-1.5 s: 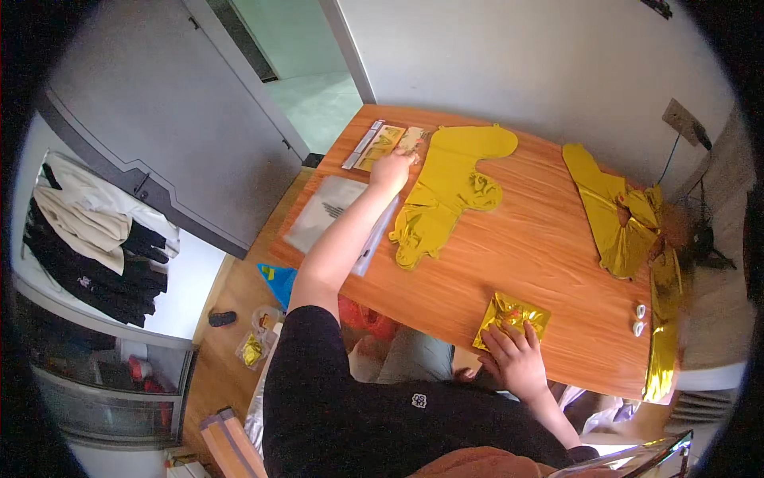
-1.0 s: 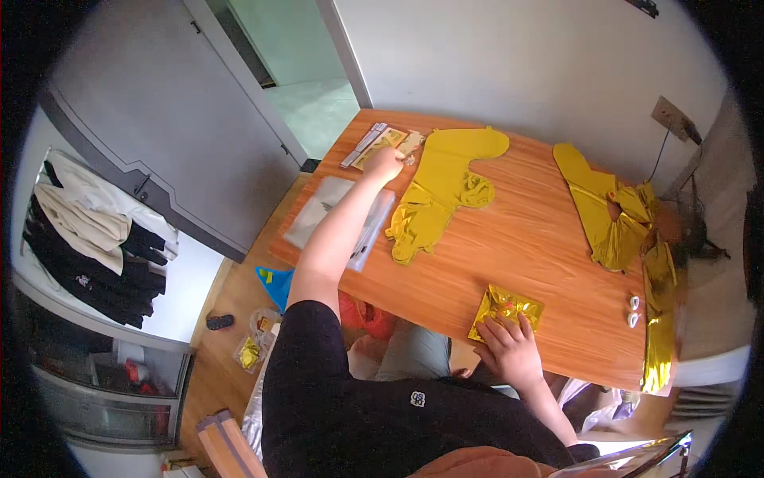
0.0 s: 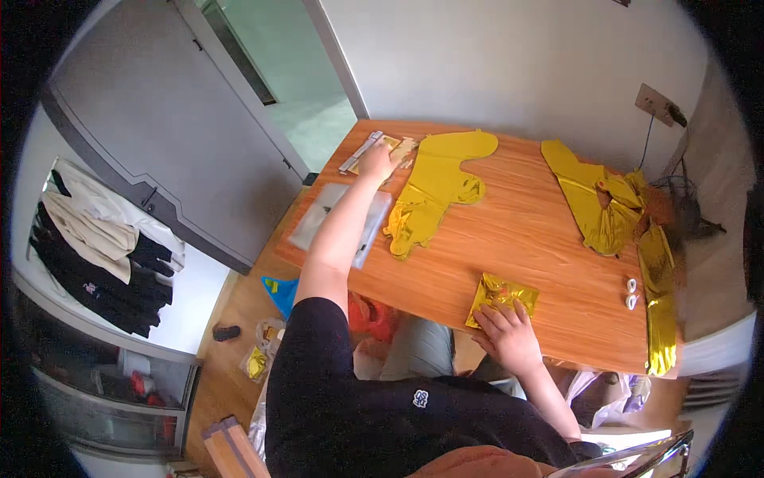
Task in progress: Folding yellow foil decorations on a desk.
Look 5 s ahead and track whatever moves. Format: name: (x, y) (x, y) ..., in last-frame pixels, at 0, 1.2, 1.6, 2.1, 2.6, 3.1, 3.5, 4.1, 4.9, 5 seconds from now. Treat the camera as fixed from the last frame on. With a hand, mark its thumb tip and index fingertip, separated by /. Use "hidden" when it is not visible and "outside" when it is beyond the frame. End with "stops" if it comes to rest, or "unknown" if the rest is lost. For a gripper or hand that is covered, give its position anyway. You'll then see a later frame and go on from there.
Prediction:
cardboard backing card: (380, 153) (436, 234) (485, 284) (495, 287) stops
left hand: (397, 155)/(389, 157) (403, 210)/(402, 205) (455, 270)/(461, 262) (461, 279)/(468, 266) (459, 272)/(465, 269) (457, 269)/(467, 267) (458, 273)/(463, 269) (450, 280)/(451, 273) (379, 332)/(379, 325) (408, 350)/(412, 345)
right hand: (477, 339)/(479, 314) (508, 349)/(511, 320) (515, 348)/(524, 316) stops

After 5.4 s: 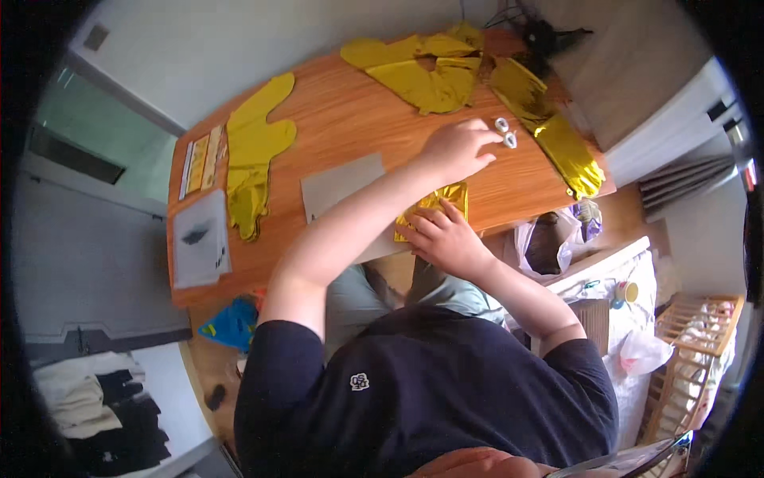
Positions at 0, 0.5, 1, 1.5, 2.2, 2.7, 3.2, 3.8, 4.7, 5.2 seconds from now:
folded gold foil balloon: (437, 209) (459, 199) (372, 204) (352, 210) stops
small white ribbon roll: (510, 140) (436, 154) hidden hidden hidden hidden hidden hidden hidden hidden
left hand: (492, 157)/(498, 145) (427, 161)/(423, 155) (324, 216)/(315, 200) (347, 233)/(331, 198) (352, 234)/(337, 199) (350, 252)/(353, 202) unknown
right hand: (418, 251)/(400, 225) (470, 235)/(458, 218) (394, 179)/(379, 172) (364, 197)/(356, 180) (362, 229)/(357, 184) (365, 242)/(355, 185) (398, 248)/(356, 185) (346, 238)/(349, 186) unknown

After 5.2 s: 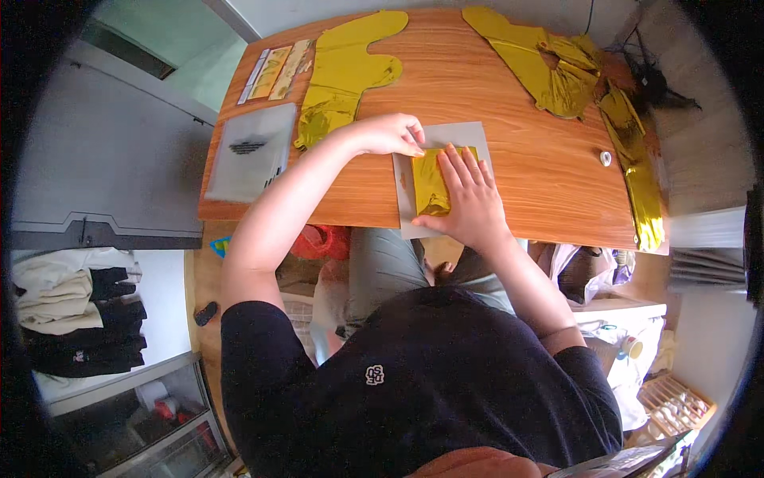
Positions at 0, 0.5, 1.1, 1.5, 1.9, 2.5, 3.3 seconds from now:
left hand: (420, 154)/(420, 144) (416, 152)/(414, 144) (418, 151)/(414, 145) (431, 195)/(431, 153) (433, 214)/(430, 155) (425, 226)/(423, 152) (254, 463)/(280, 472)
right hand: (416, 221)/(447, 154) (419, 222)/(441, 154) (418, 221)/(441, 154) (417, 219)/(441, 153) (430, 209)/(452, 147) (416, 206)/(429, 148) (420, 208)/(433, 154)

